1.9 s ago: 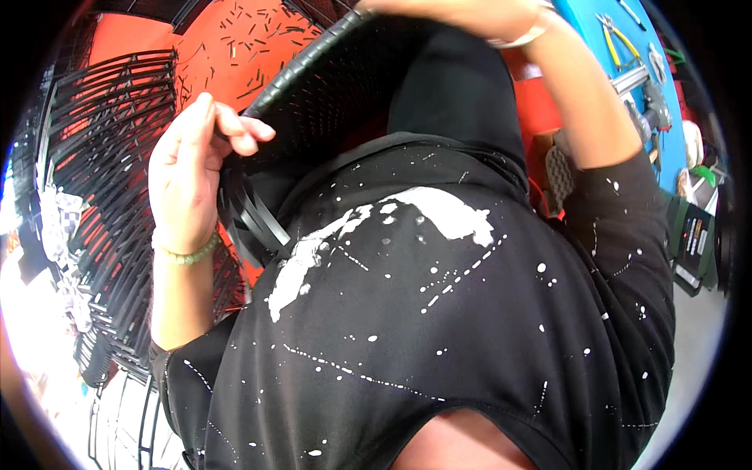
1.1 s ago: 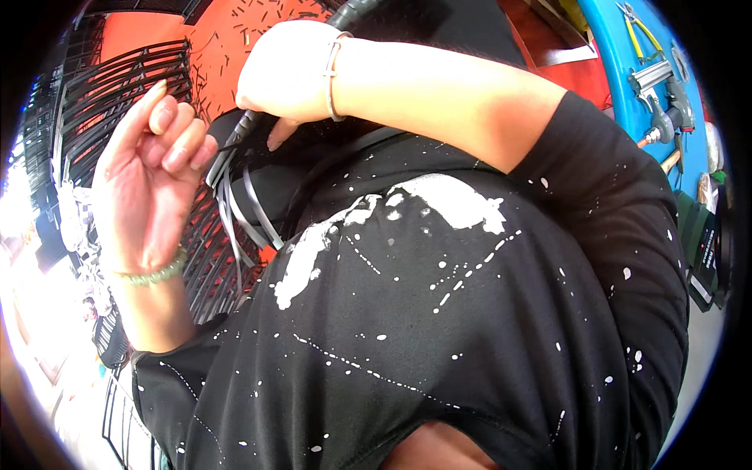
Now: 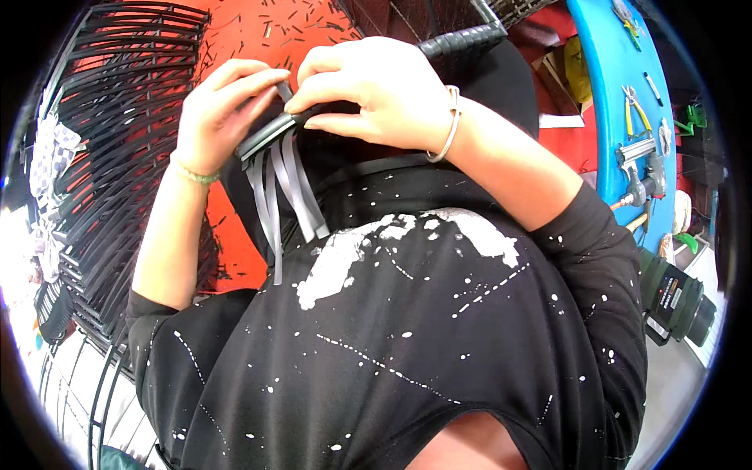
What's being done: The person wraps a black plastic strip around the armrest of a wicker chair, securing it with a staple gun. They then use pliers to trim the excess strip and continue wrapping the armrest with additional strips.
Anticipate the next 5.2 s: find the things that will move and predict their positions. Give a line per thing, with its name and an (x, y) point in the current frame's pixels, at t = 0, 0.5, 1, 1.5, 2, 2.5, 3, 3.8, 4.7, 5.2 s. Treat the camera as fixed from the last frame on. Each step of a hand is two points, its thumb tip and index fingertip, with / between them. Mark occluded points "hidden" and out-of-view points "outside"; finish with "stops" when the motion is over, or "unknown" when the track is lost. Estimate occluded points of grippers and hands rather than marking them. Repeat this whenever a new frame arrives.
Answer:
black wicker chair: (429, 53) (398, 71) (398, 71) (398, 71) (393, 75) (398, 76) (405, 70) (447, 52) (435, 55) (433, 54)
black plastic strip: (286, 96) (282, 89) (296, 110) (285, 110) (286, 122) (287, 122) (299, 122) (308, 100) (286, 114) (279, 112)
left hand: (268, 95)/(282, 73) (250, 84)/(268, 61) (262, 95)/(277, 76) (269, 97)/(279, 85) (281, 103)/(294, 101) (277, 100)/(304, 103) (299, 95)/(296, 121) (303, 108)/(306, 86) (283, 105)/(291, 95) (279, 101)/(285, 97)
right hand: (313, 125)/(298, 106) (328, 174)/(309, 124) (338, 182)/(314, 144) (346, 169)/(319, 131) (349, 181)/(315, 139) (339, 180)/(315, 143) (335, 136)/(326, 115) (319, 107)/(329, 97) (317, 125)/(312, 94) (309, 125)/(311, 97)

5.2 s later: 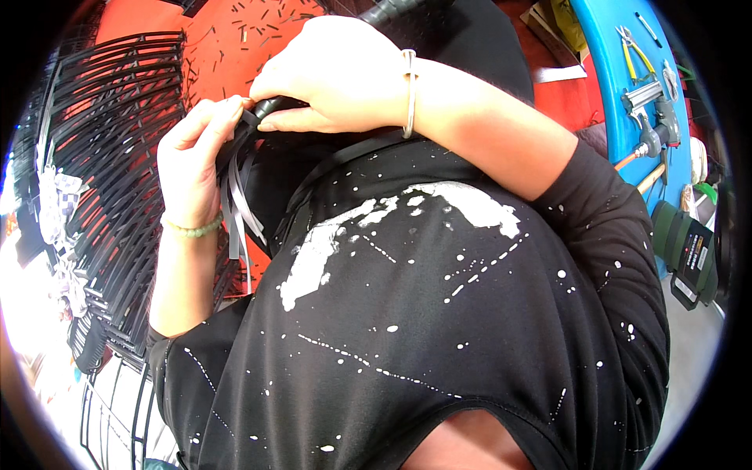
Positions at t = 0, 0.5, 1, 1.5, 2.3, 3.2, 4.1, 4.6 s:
black wicker chair: (376, 21) (376, 19) (332, 69) (366, 44) (326, 49) (336, 13) stops
gray pneumatic staple gun: (653, 115) (653, 115) (653, 115) (652, 118) (662, 131) (365, 143) (354, 147) (356, 145)
black plastic strip: (249, 117) (254, 108) (256, 116) (255, 112) (254, 105) (249, 76) stops
left hand: (238, 110)/(245, 104) (253, 105)/(242, 123) (246, 102)/(246, 121) (222, 102)/(216, 121) (252, 79)/(244, 113) (240, 56)/(224, 86) stops
right hand: (271, 126)/(269, 97) (274, 124)/(275, 93) (370, 81)/(344, 37) (669, 132)/(660, 138) (679, 125)/(668, 118) (437, 128)/(371, 88) (403, 118)/(363, 98) (415, 117)/(364, 92)

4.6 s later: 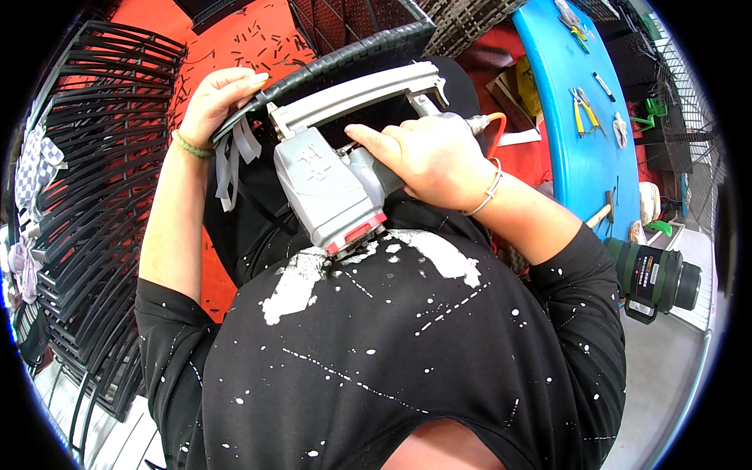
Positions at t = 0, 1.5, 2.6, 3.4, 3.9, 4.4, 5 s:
black wicker chair: (347, 59) (341, 80) (320, 91) (339, 85) (343, 95) (343, 98) (357, 73)
gray pneumatic staple gun: (351, 161) (592, 132) (576, 143) stops
yellow-handled cutting pliers: (582, 108) (582, 108) (576, 107) (475, 62) (315, 76) (305, 79) (465, 20)
black plastic strip: (260, 99) hidden (213, 118) (281, 84) (281, 84) (281, 84) hidden
left hand: (259, 79)/(241, 100) (255, 91)/(245, 90) (233, 136)/(227, 135) (265, 128)/(260, 123) (287, 116)/(280, 111) (287, 116)/(280, 111) (267, 98)/(268, 84)
right hand: (391, 155)/(355, 129) (575, 140)/(574, 129) (571, 109)/(588, 108) (537, 33)/(482, 14) (351, 84)/(317, 45) (347, 82)/(318, 50) (460, 41)/(476, 10)

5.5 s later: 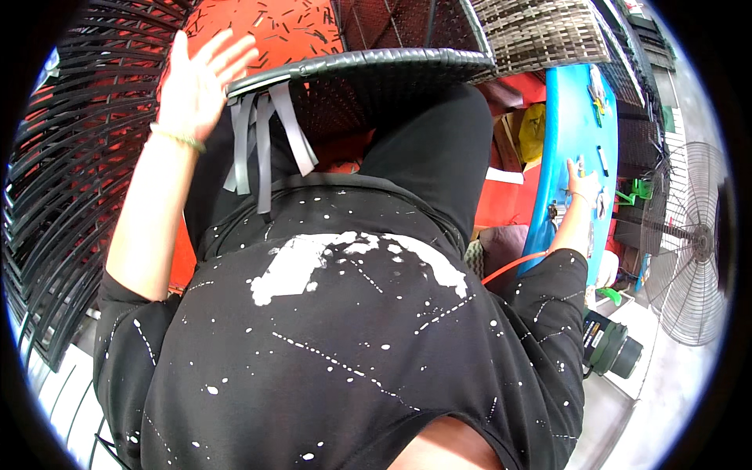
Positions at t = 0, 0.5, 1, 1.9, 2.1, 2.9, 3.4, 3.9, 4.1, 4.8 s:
black wicker chair: (376, 73) (369, 66) (344, 79) (344, 85) (344, 84) (346, 87) (358, 92) (353, 82) (352, 86) (325, 78)
left hand: (181, 33)/(238, 32) (217, 65)/(249, 52) (202, 40)/(219, 33) (254, 65)/(244, 40) (255, 64)/(244, 41) (258, 58)/(250, 36) (270, 74)/(253, 38) (263, 73)/(246, 39) (262, 74)/(244, 39) (181, 45)/(200, 30)
right hand: (568, 158)/(593, 171) (401, 68)/(425, 50) (340, 81)/(379, 60) (271, 45)/(256, 11) (270, 44)/(258, 11) (271, 42)/(257, 12) (282, 45)/(267, 16) (276, 46)/(264, 14) (275, 47)/(264, 15) (328, 93)/(346, 60)

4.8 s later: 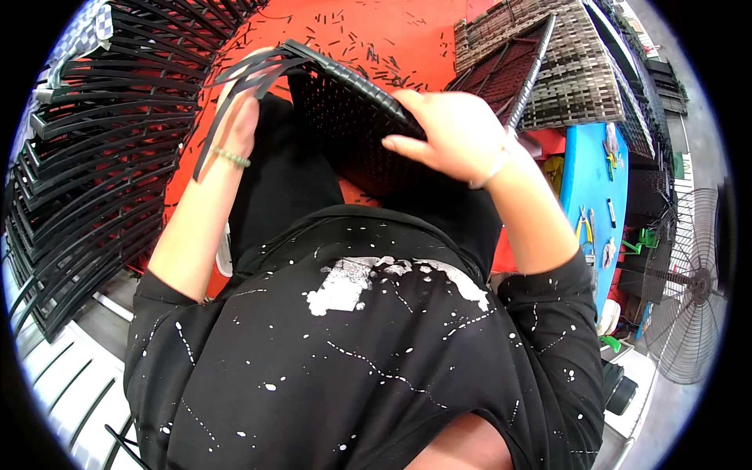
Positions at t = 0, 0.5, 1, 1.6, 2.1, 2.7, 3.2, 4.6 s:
black wicker chair: (382, 123) (406, 139) (438, 151) (408, 142) (401, 147) (390, 143) (388, 143) (403, 137)
left hand: (258, 63)/(275, 53) (271, 78)/(307, 89) (311, 180)/(344, 192) (313, 196)/(335, 207) (316, 204)/(334, 208) (316, 208)/(336, 208) (316, 208)/(337, 210) (319, 242)/(335, 197)
right hand: (391, 141)/(407, 113) (409, 167)/(437, 142) (406, 205)/(423, 174) (397, 220)/(386, 179) (405, 227)/(385, 190) (407, 220)/(390, 185) (407, 217)/(392, 182) (408, 231)/(382, 191)

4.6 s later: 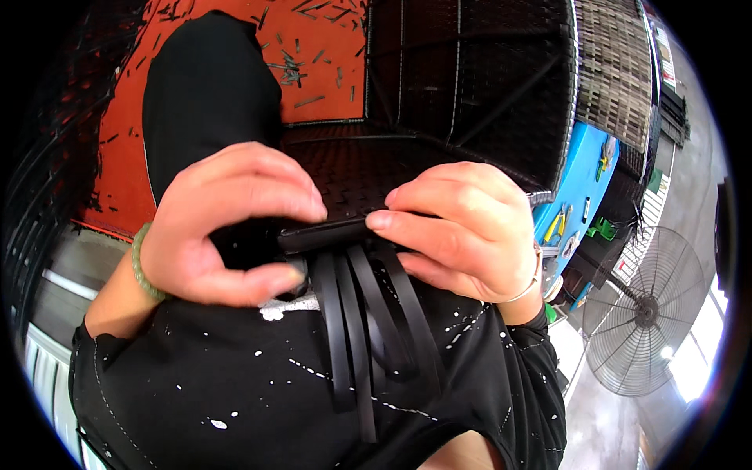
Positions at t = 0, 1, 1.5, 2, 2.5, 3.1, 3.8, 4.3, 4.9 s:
black wicker chair: (429, 129) (443, 146) (434, 156) (435, 166) (439, 154) (445, 155) (450, 165) (430, 128) (441, 131)
black plastic strip: (414, 311) (424, 350) (475, 246) (443, 282) (424, 293) (457, 271) (415, 138) (418, 166) (418, 180)
left hand: (281, 286)/(303, 213) (298, 299)/(311, 238) (327, 251)/(319, 228) (324, 243)/(324, 214) (321, 222)/(324, 201) (321, 218)/(349, 201) (315, 267)/(332, 249) (323, 262)/(329, 187) (327, 267)/(333, 190)
right hand: (403, 267)/(381, 222) (427, 353)/(394, 343) (472, 299)/(403, 327) (563, 404)/(534, 351) (385, 261)/(372, 239) (383, 234)/(385, 229) (413, 139)/(409, 123) (403, 148)/(387, 125) (386, 170)/(379, 149)

